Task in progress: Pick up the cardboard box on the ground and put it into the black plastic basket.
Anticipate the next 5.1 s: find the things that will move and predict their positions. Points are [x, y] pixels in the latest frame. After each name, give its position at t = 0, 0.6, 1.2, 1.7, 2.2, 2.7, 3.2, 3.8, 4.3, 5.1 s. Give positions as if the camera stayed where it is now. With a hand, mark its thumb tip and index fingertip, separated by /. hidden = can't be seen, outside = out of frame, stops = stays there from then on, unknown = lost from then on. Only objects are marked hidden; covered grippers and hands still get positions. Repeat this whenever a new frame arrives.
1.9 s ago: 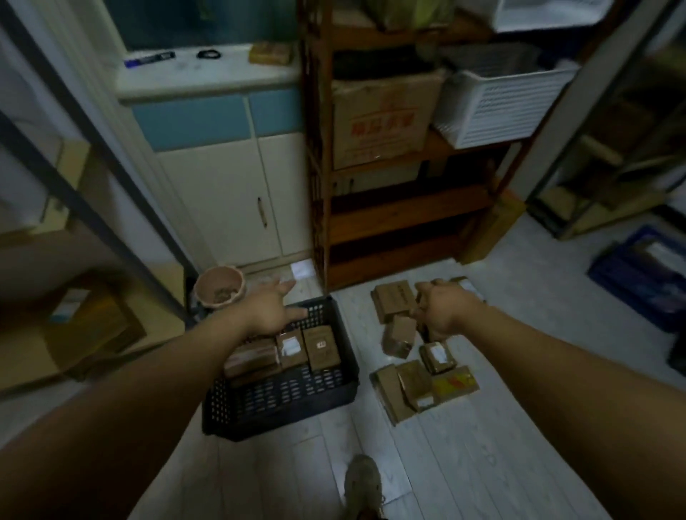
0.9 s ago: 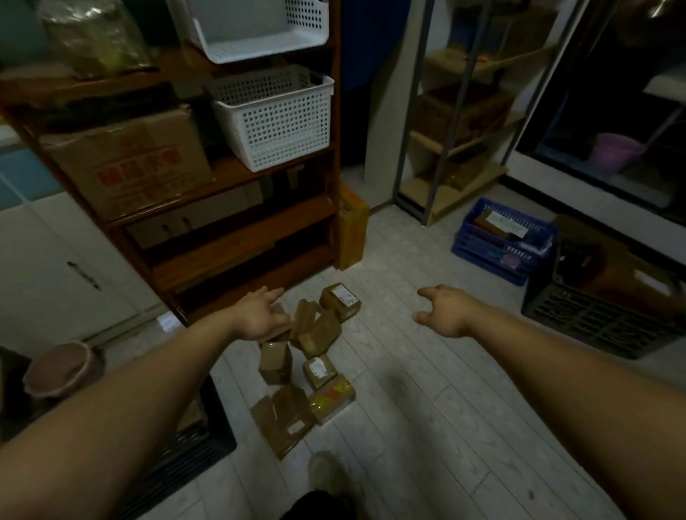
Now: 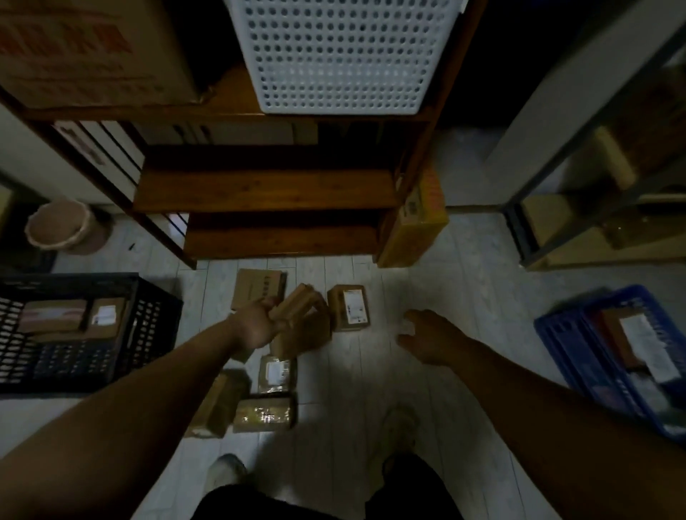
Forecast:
cardboard box with white label and handwriting: [348, 307] [348, 307] [355, 292] [315, 246] [28, 202] outside outside outside outside [30, 357]
left hand: [290, 320]/[283, 299] [339, 318]/[332, 311] [346, 306]/[340, 297] [276, 264]/[275, 244] outside outside outside outside outside outside
right hand: [393, 335]/[406, 309] [364, 320]/[372, 313] [359, 311]/[372, 294] [331, 258]/[362, 201] [128, 208]/[171, 190] outside outside outside outside [37, 379]/[35, 346]

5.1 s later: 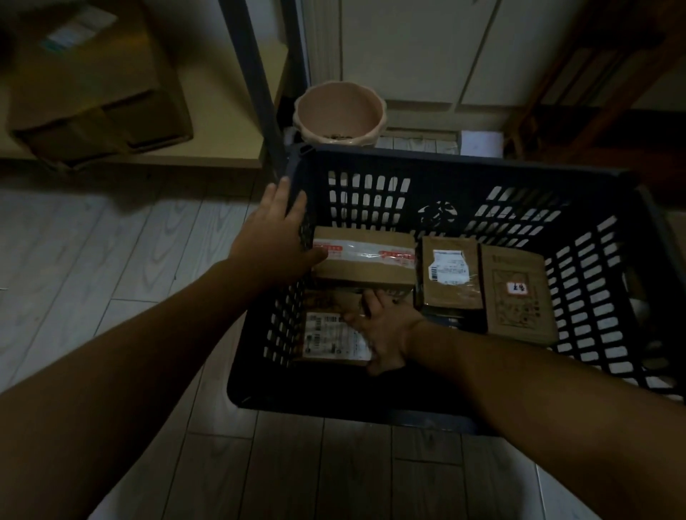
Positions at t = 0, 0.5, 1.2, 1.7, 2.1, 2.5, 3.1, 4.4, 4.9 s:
left hand: [324, 250]/[298, 183] [366, 213]/[317, 111] unknown
right hand: [365, 373]/[343, 307] [440, 290]/[449, 222] unknown

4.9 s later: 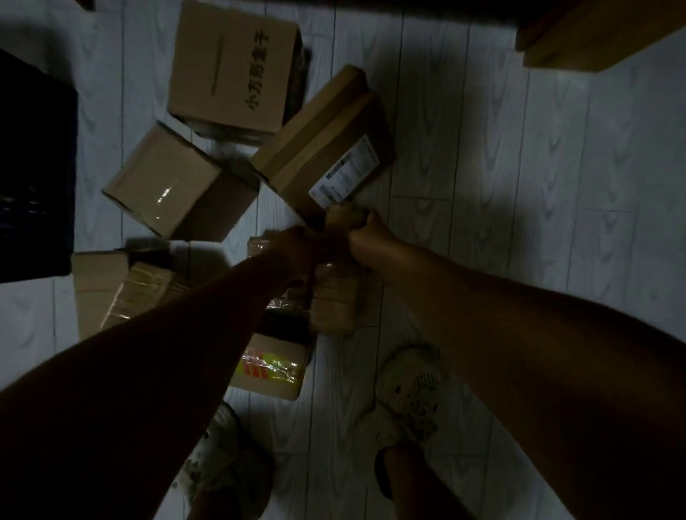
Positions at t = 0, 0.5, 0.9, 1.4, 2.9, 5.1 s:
crumpled taped box with greenish label: [338, 268] [346, 262] [66, 82] hidden hidden outside
right hand: [348, 223]/[362, 213] [362, 221]/[368, 224] unknown

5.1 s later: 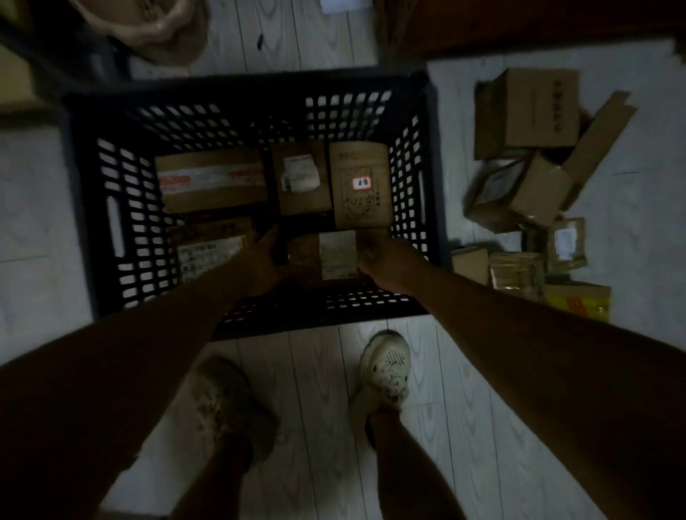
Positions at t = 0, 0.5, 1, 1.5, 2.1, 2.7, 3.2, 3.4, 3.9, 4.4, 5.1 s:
clear-taped box with white label: [517, 274] [517, 274] [517, 274] [517, 274] [517, 274] [517, 274] [514, 289] [517, 292] [518, 291] outside hidden

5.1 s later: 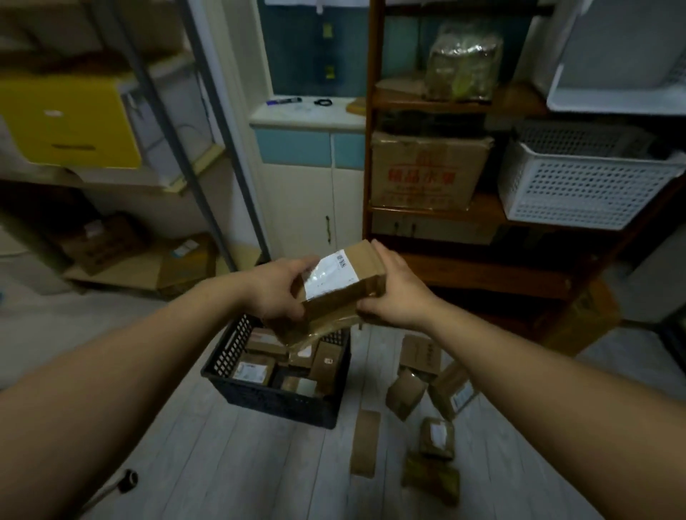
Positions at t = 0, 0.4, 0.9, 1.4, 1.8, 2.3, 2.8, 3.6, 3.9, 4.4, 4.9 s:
clear-taped box with white label: [332, 289] [212, 278] [226, 264] [249, 270] [249, 335] [249, 371] [243, 372] stops
left hand: [309, 315]/[328, 258] [193, 295]/[216, 239] [200, 279]/[218, 233] [233, 276]/[247, 247] [234, 340]/[251, 317] [240, 376]/[249, 359] [237, 375]/[248, 358] [204, 303]/[211, 284] [218, 307]/[231, 275] [303, 359]/[319, 312] [404, 452]/[407, 413]
right hand: [353, 302]/[370, 233] [229, 297]/[222, 241] [237, 282]/[242, 244] [261, 283]/[264, 257] [256, 348]/[263, 324] [252, 384]/[261, 364] [249, 375]/[253, 361] [268, 312]/[284, 294] [297, 337]/[326, 312] [397, 435]/[435, 392] outside/[570, 510]

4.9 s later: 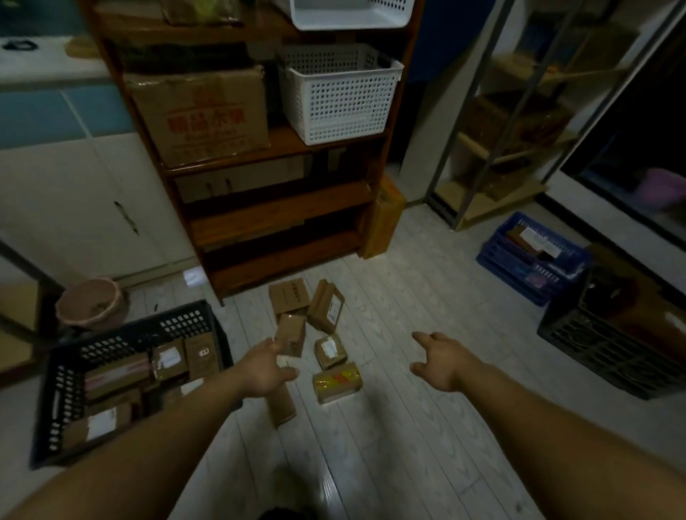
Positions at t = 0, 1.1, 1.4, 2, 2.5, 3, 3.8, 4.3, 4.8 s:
cardboard box with yellow and red tape: [338, 383] [338, 383] [335, 384] [301, 338] [222, 296] [54, 310] [123, 350] [163, 404] [167, 405]
left hand: [300, 367]/[290, 338] [325, 376]/[309, 375] [324, 372]/[315, 371] [276, 332]/[262, 319] [159, 287]/[157, 295] outside [82, 353]/[78, 334] [139, 403]/[136, 387] [140, 409]/[133, 387]
right hand: [408, 361]/[414, 326] [351, 366]/[356, 361] [342, 371]/[349, 363] [317, 315]/[328, 302] [244, 273]/[254, 250] [72, 320]/[101, 259] [121, 352]/[140, 304] [167, 408]/[179, 369] [175, 402]/[183, 380]

